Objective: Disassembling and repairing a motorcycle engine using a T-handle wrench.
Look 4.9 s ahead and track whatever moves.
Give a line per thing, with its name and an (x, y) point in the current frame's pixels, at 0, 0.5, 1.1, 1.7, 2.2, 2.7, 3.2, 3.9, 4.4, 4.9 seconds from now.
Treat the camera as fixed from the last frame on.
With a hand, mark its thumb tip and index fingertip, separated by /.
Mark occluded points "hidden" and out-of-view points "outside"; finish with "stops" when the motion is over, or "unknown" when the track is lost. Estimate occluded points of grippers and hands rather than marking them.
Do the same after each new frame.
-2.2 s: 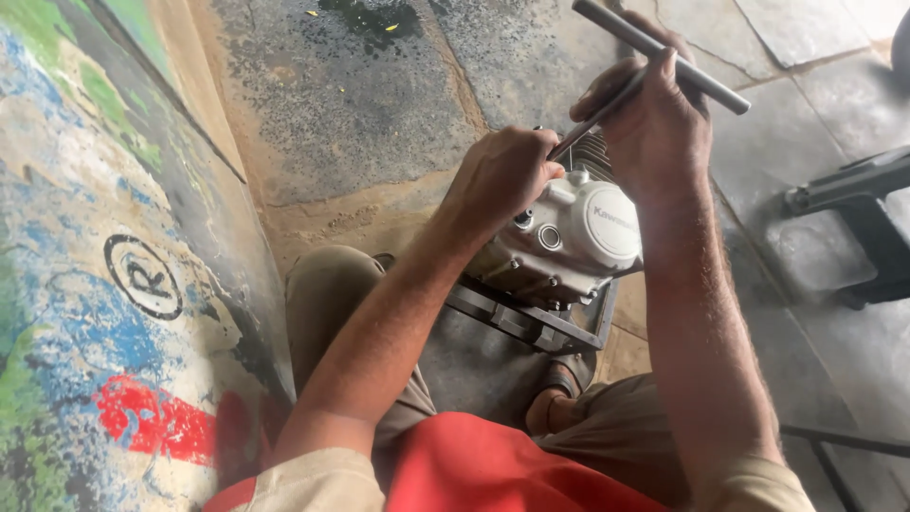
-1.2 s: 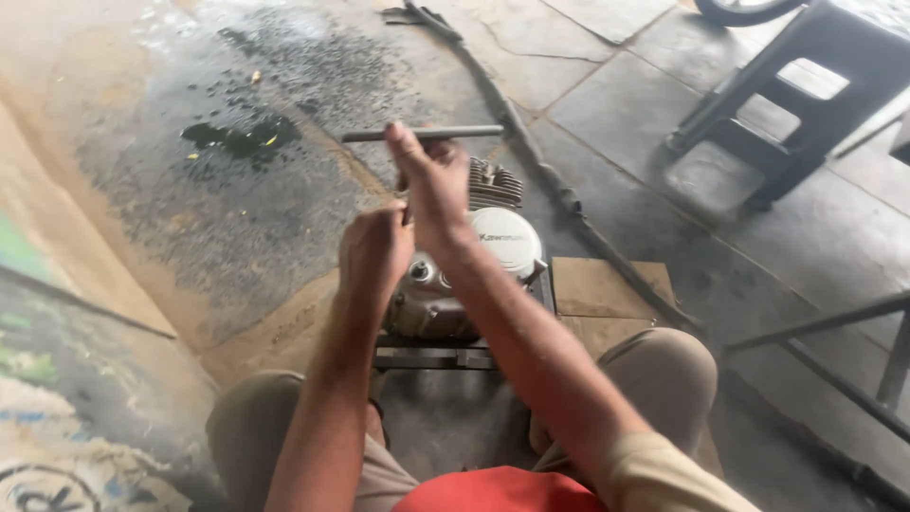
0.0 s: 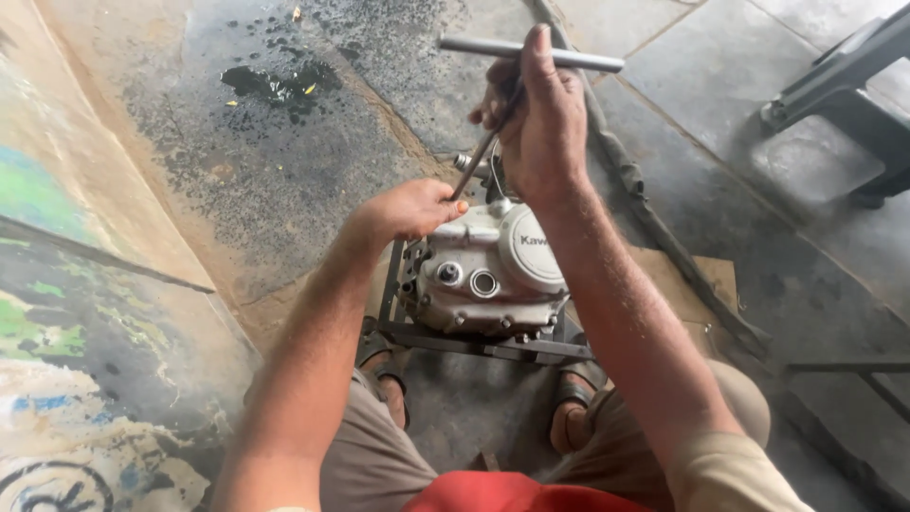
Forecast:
metal T-handle wrench: (505, 111) (468, 121) (450, 134) (460, 139) (495, 119) (482, 134) (478, 130) (523, 106) (517, 112) (527, 106)
left hand: (463, 207)/(453, 211) (465, 207)/(458, 209) (466, 205)/(456, 208) (467, 208)/(460, 210) (470, 205)/(458, 212) (468, 210)/(460, 215) (464, 206)/(452, 216) (503, 186)/(493, 193) (501, 196)/(502, 191) (500, 196)/(491, 197)
right hand: (548, 38)/(501, 78) (487, 59)/(456, 94) (436, 83)/(424, 114) (449, 79)/(441, 96) (565, 37)/(543, 7) (447, 97)/(483, 84) (468, 54)/(488, 67) (504, 29)/(529, 43) (500, 51)/(513, 51) (525, 50)/(531, 59)

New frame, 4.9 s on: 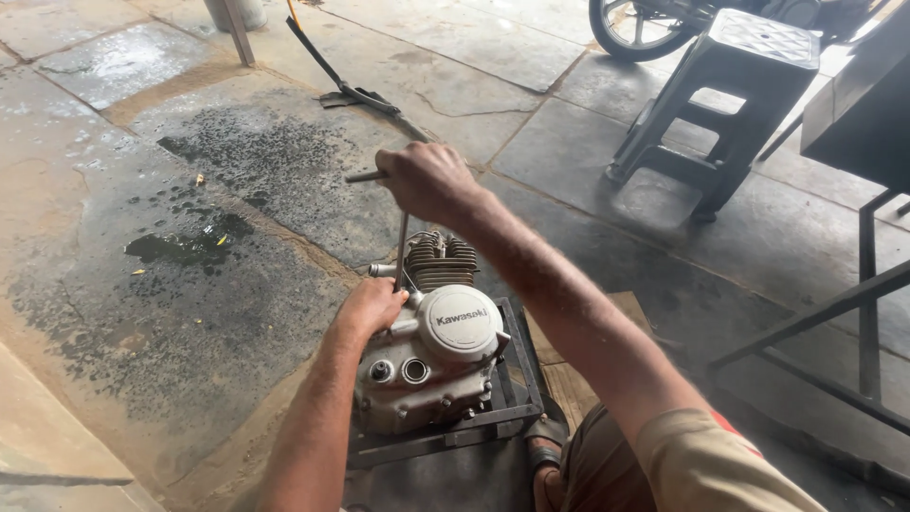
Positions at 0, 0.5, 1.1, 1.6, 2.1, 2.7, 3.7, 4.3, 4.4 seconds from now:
metal T-handle wrench: (405, 213) (391, 227) (399, 223) (399, 229) (401, 227) (401, 230) (396, 229) stops
right hand: (387, 174)/(395, 180) (336, 188)/(376, 197) (387, 166)/(398, 177) (362, 186)/(386, 187) (369, 179)/(390, 175) (373, 173)/(393, 178) (368, 181)/(381, 176) (361, 180)/(384, 181) (376, 174)/(389, 181)

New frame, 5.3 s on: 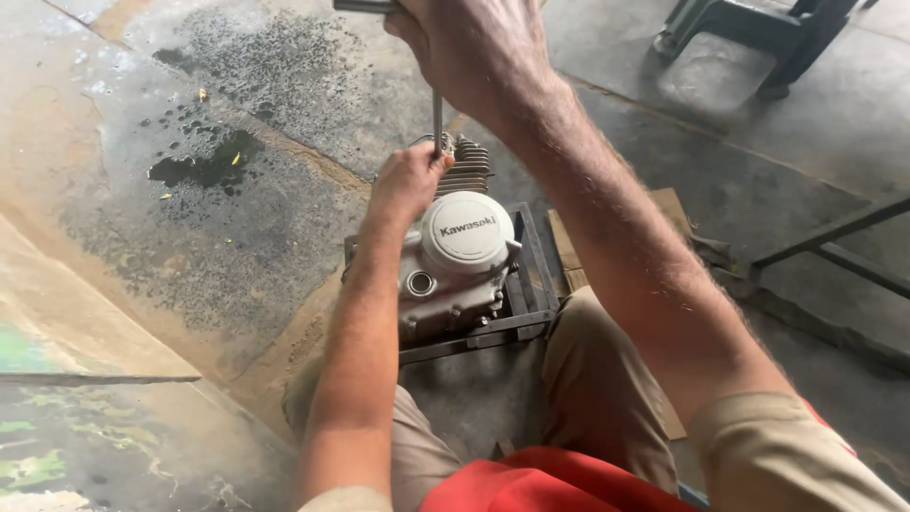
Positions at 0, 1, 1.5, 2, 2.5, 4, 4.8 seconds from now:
metal T-handle wrench: (437, 71) (430, 104) (433, 95) (428, 104) (427, 106) (437, 89) (436, 93)
left hand: (452, 158)/(443, 165) (452, 181)/(442, 186) (452, 172)/(442, 181) (458, 170)/(445, 182) (456, 173)/(442, 177) (459, 171)/(454, 178) (455, 169)/(454, 175)
right hand: (389, 22)/(394, 1) (406, 40)/(410, 36) (431, 39)/outside (424, 45)/outside (411, 41)/(422, 10) (427, 42)/(416, 2) (449, 16)/(413, 3)

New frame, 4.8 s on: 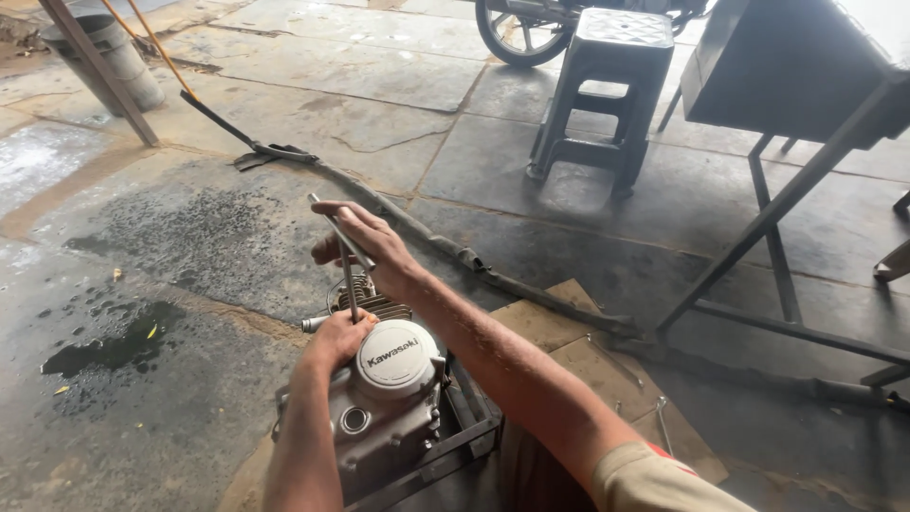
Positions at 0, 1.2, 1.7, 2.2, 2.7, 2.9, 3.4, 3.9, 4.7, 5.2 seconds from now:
metal T-handle wrench: (346, 263) (387, 259) (373, 267) (405, 259) (403, 261) (403, 263) (408, 259) (396, 274) (393, 238) (398, 229)
left hand: (373, 320)/(374, 325) (419, 328)/(406, 338) (417, 329)/(411, 332) (416, 327)/(406, 338) (418, 326)/(409, 333) (416, 323)/(405, 334) (413, 322)/(404, 333) (405, 334)/(404, 338) (408, 335)/(408, 335) (424, 362)/(399, 367)
right hand: (344, 215)/(316, 207) (372, 223)/(357, 221) (371, 253)/(348, 236) (394, 226)/(382, 222) (396, 237)/(377, 220) (390, 236)/(376, 224) (400, 231)/(382, 222) (389, 225)/(376, 218) (398, 242)/(391, 216) (399, 241)/(392, 216)

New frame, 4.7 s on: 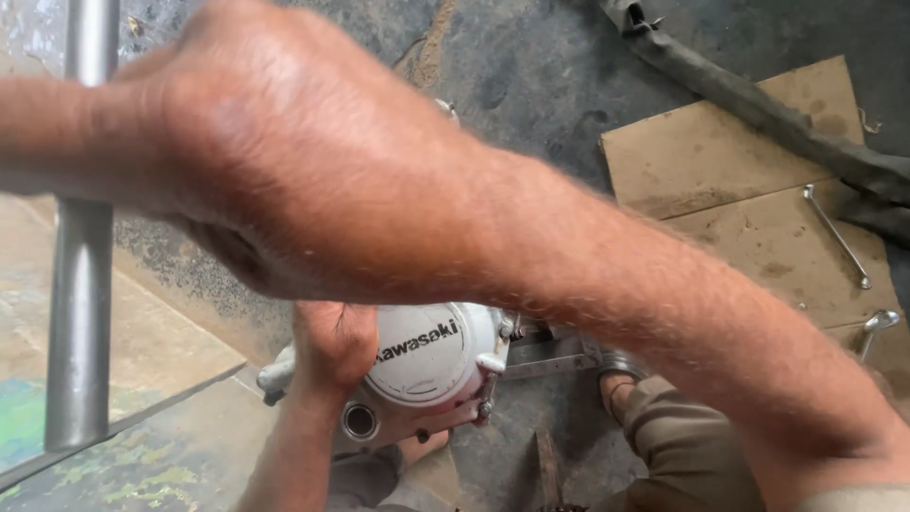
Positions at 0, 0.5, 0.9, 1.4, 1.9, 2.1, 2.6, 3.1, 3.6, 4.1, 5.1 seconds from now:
metal T-handle wrench: (121, 199) (127, 146) (154, 182) (301, 263) (240, 286) (331, 232) (365, 184) (381, 161) (381, 147) (383, 160) (405, 129)
left hand: (378, 265)/(387, 245) (425, 288)/(404, 262) (431, 299)/(414, 246) (417, 283)/(395, 255) (411, 274)/(396, 253) (406, 250)/(395, 236) (421, 212)/(422, 204) (430, 197)/(432, 190) (432, 184)/(432, 185) (432, 191)/(427, 191) (443, 204)/(418, 220)
right hand: (180, 172)/(29, 137) (175, 174)/(27, 140) (189, 169)/(63, 125) (334, 401)/(289, 353) (209, 398)/(67, 361) (261, 395)/(201, 295) (244, 246)/(307, 210) (245, 175)/(325, 188) (224, 174)/(325, 180) (229, 166)/(326, 188) (304, 111)/(298, 109)

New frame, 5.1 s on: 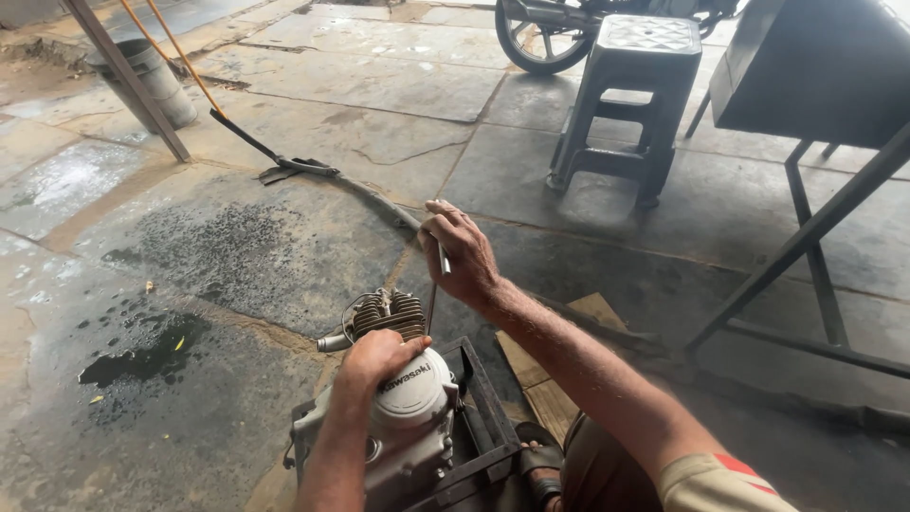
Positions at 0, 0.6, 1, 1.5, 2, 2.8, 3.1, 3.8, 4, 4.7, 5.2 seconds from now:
metal T-handle wrench: (437, 273) (427, 284) (432, 280) (404, 268) (383, 295) (357, 297) (365, 296) (369, 295) (368, 297) (377, 277) (384, 288)
left hand: (429, 338)/(401, 362) (405, 335)/(368, 353) (404, 343)/(379, 359) (365, 352)/(362, 337) (364, 354)/(358, 332) (373, 358)/(382, 350) (389, 333)/(380, 345) (391, 333)/(384, 342) (391, 332)/(383, 341) (384, 324)/(381, 321) (428, 344)/(413, 353)
right hand: (427, 234)/(427, 231) (422, 256)/(418, 233) (424, 254)/(420, 225) (405, 231)/(402, 219) (375, 265)/(365, 245) (337, 285)/(338, 233) (326, 308)/(352, 234) (335, 290)/(361, 267) (334, 290)/(362, 265) (366, 247)/(359, 225) (375, 268)/(373, 253)

